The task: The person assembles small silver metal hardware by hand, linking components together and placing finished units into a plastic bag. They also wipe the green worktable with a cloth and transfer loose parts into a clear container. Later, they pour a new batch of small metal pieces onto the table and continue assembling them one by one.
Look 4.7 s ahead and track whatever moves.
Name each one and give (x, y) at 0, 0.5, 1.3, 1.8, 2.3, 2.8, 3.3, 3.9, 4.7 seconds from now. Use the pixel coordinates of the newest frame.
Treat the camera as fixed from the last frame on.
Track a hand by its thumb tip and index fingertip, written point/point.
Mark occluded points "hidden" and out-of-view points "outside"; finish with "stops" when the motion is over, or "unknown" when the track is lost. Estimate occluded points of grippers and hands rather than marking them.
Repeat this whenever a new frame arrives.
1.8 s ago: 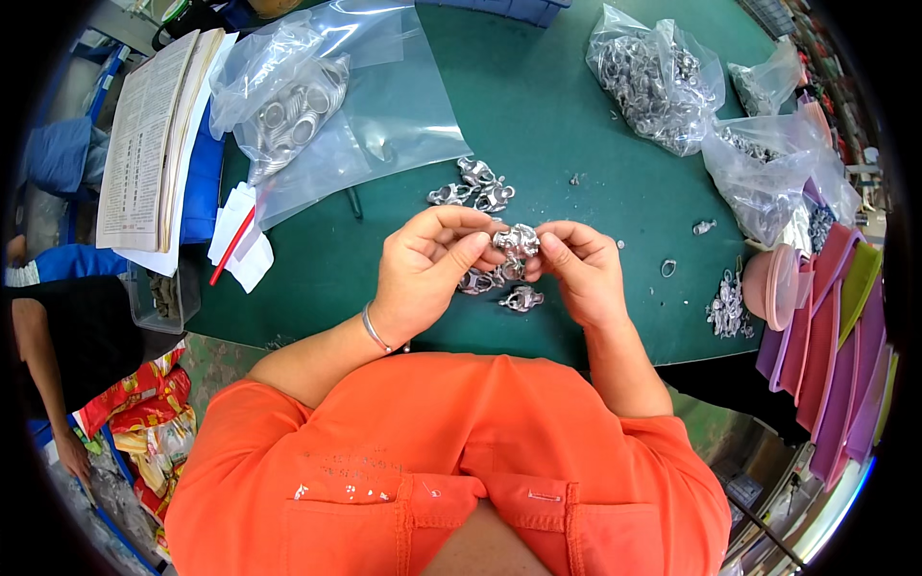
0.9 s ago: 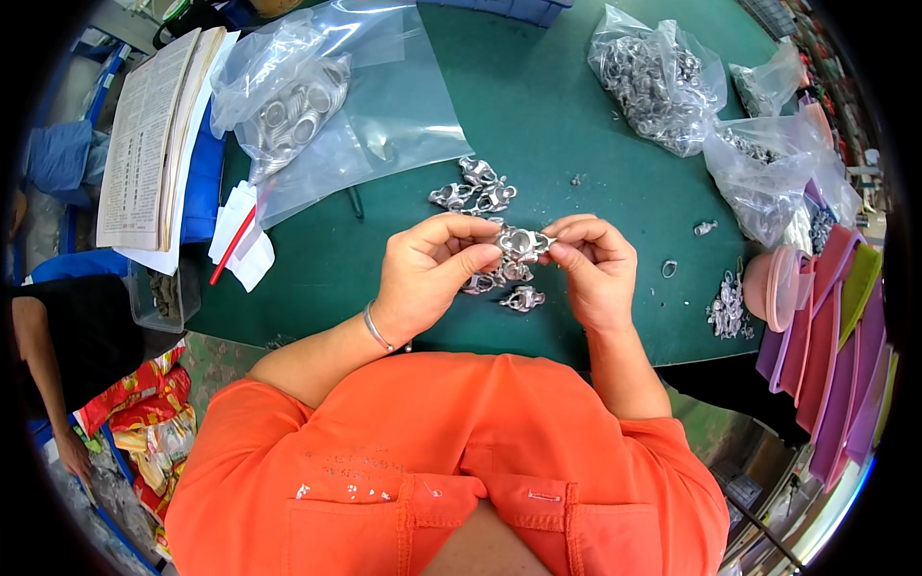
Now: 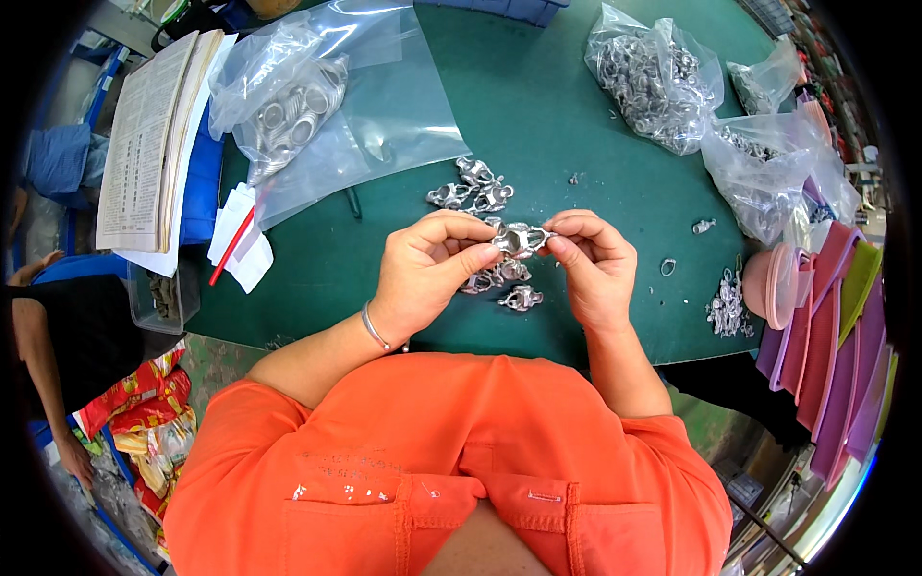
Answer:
silver metal clasp: (491, 197) (491, 197) (491, 197) (491, 195) (491, 229) (503, 225) (516, 228) stops
left hand: (487, 248)/(491, 232) (497, 268)/(500, 240) (477, 249)/(476, 227) (466, 230)/(464, 206) (500, 254)/(499, 209) (479, 218)/(490, 208) (478, 229)/(486, 222) (478, 235)/(487, 224) (483, 243)/(480, 224)
right hand: (554, 242)/(557, 226) (542, 249)/(542, 237) (720, 82)/(719, 74) (499, 209)/(502, 181) (512, 230)/(511, 220) (532, 221)/(524, 222) (548, 229)/(539, 219) (546, 236)/(543, 224) (550, 234)/(563, 208)

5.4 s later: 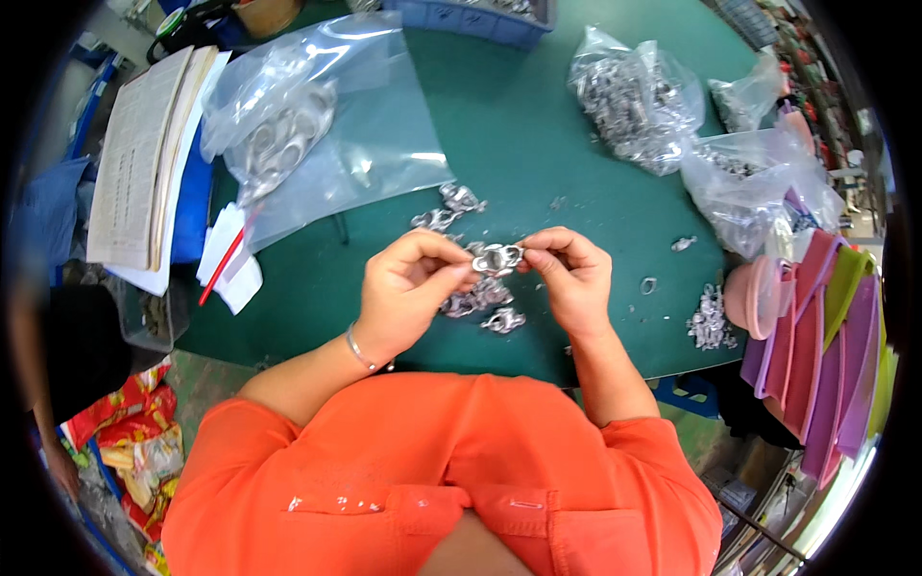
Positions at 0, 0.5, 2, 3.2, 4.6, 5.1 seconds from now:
silver metal clasp: (461, 197) (461, 197) (492, 251) (498, 259) (505, 259) (594, 134)
left hand: (461, 266)/(460, 254) (445, 259)/(442, 240) (459, 259)/(463, 244) (472, 279)/(477, 255) (467, 268)/(475, 257) (461, 264)/(461, 245)
right hand: (531, 251)/(528, 246) (685, 86)/(683, 80) (524, 259)/(523, 253) (530, 261)/(537, 244) (538, 255)/(546, 239) (623, 151)/(625, 144)

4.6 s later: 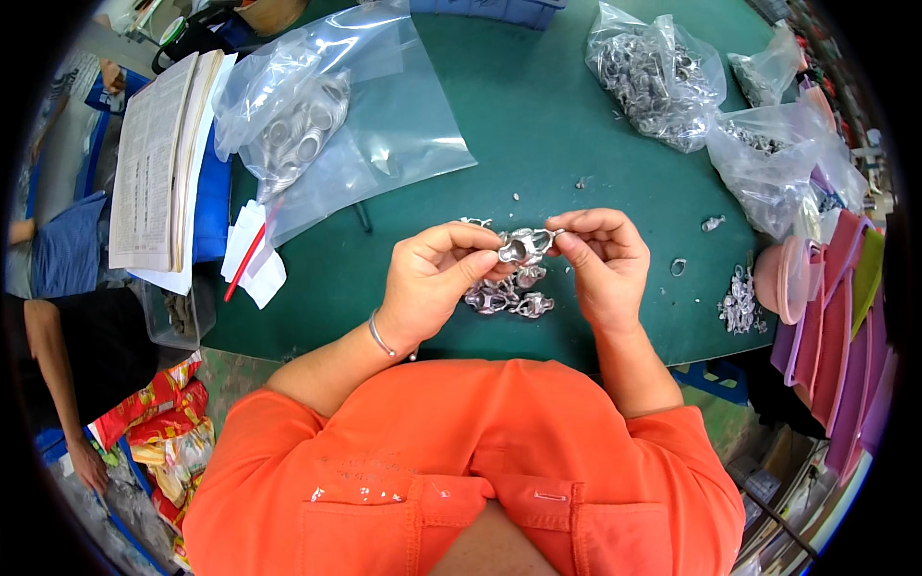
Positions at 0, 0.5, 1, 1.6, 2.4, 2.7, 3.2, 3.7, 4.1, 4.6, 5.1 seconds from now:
silver metal clasp: (527, 245) (609, 113) hidden hidden hidden hidden hidden hidden hidden hidden hidden
clear plastic bag of silver clasps: (655, 82) (655, 82) (650, 81) (669, 78) (661, 69) (668, 72) (664, 71) (651, 53) (659, 66) stops
left hand: (490, 254)/(498, 243) (484, 250)/(484, 231) (486, 250)/(486, 235) (501, 248)/(504, 233) (499, 224)/(499, 215) (495, 228)/(496, 215) (499, 234)/(498, 224) (496, 233)/(499, 222) (487, 222)/(479, 190) (504, 241)/(490, 204) (504, 243)/(504, 220)
right hand: (562, 239)/(569, 222) (644, 129)/(646, 120) (692, 46)/(701, 42) (744, 65)/(742, 73) (651, 100)/(656, 46) (685, 97)/(685, 48) (651, 93)/(632, 67) (616, 115)/(600, 90) (506, 322)/(475, 263) (487, 299)/(485, 244) (488, 289)/(497, 257)

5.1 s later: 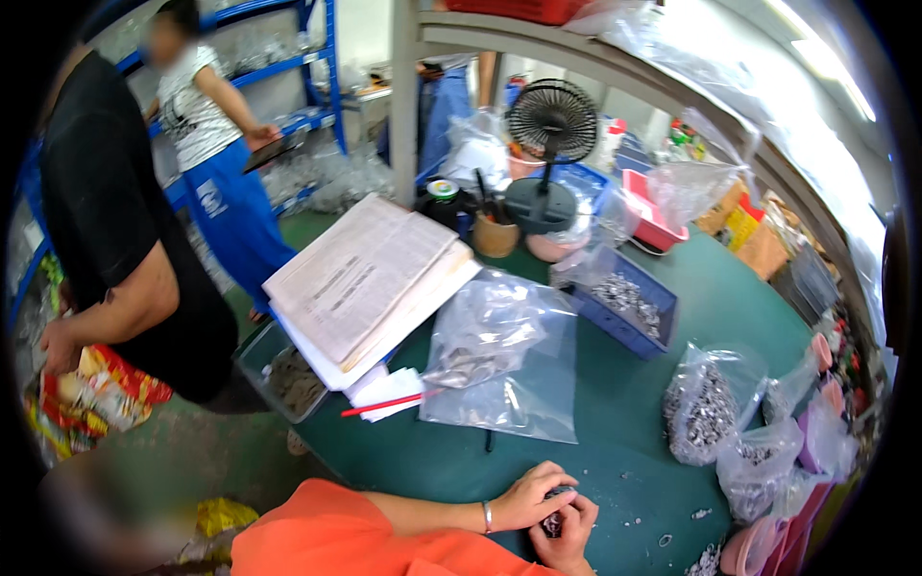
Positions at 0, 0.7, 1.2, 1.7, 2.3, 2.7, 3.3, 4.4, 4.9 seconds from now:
right hand: (535, 520)/(559, 502) (551, 508)/(567, 491) (551, 517)/(567, 502) (564, 506)/(567, 504) (556, 504)/(566, 491) (586, 492)/(589, 483) (571, 494)/(577, 482) (643, 354)/(645, 304) (640, 161)/(642, 136)

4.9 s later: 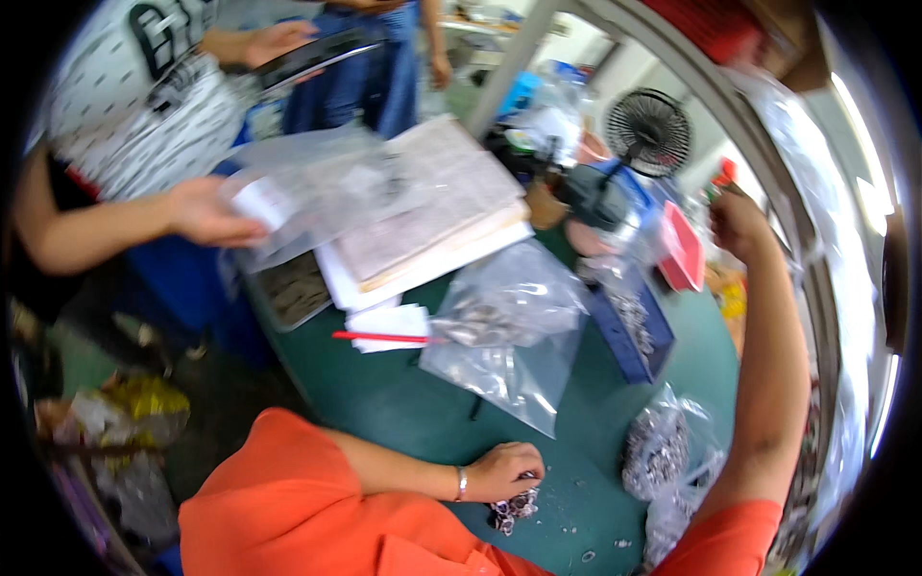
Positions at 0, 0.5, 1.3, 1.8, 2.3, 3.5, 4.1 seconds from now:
silver metal clasp: hidden hidden hidden (530, 476) (559, 478) (551, 495) (551, 495)
left hand: (534, 480)/(535, 474) (533, 485)/(544, 468) (537, 480)/(540, 463) (531, 475)/(537, 460) (526, 461)/(534, 453) (540, 495)/(551, 484) (536, 495)/(546, 483)
right hand: (709, 205)/(715, 183) (587, 463)/(575, 436) (538, 483)/(543, 476) (547, 481)/(549, 480) (576, 488)/(572, 484) (557, 507)/(563, 502) (564, 507)/(571, 501)

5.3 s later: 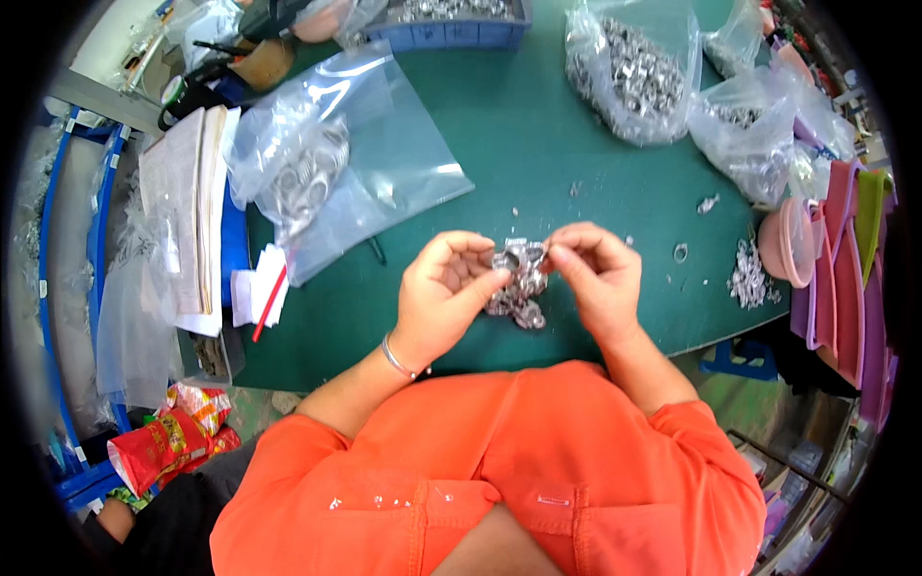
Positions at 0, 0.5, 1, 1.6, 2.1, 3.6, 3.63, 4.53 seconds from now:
silver metal clasp: (521, 256) (523, 253) (524, 248) (521, 242) (520, 236) (513, 240) (511, 240) hidden
left hand: (503, 279)/(493, 249) (511, 264)/(512, 245) (512, 256)/(513, 241) (517, 257)/(513, 236) (490, 247)/(497, 239) (481, 261)/(481, 253) (479, 261)/(480, 252) (465, 247)/(465, 236)
right hand: (553, 258)/(552, 249) (516, 281)/(522, 242) (525, 266)/(527, 240) (537, 238)/(534, 228) (554, 227)/(542, 222) (544, 246)/(546, 237) (543, 247)/(545, 242) (515, 288)/(517, 256)

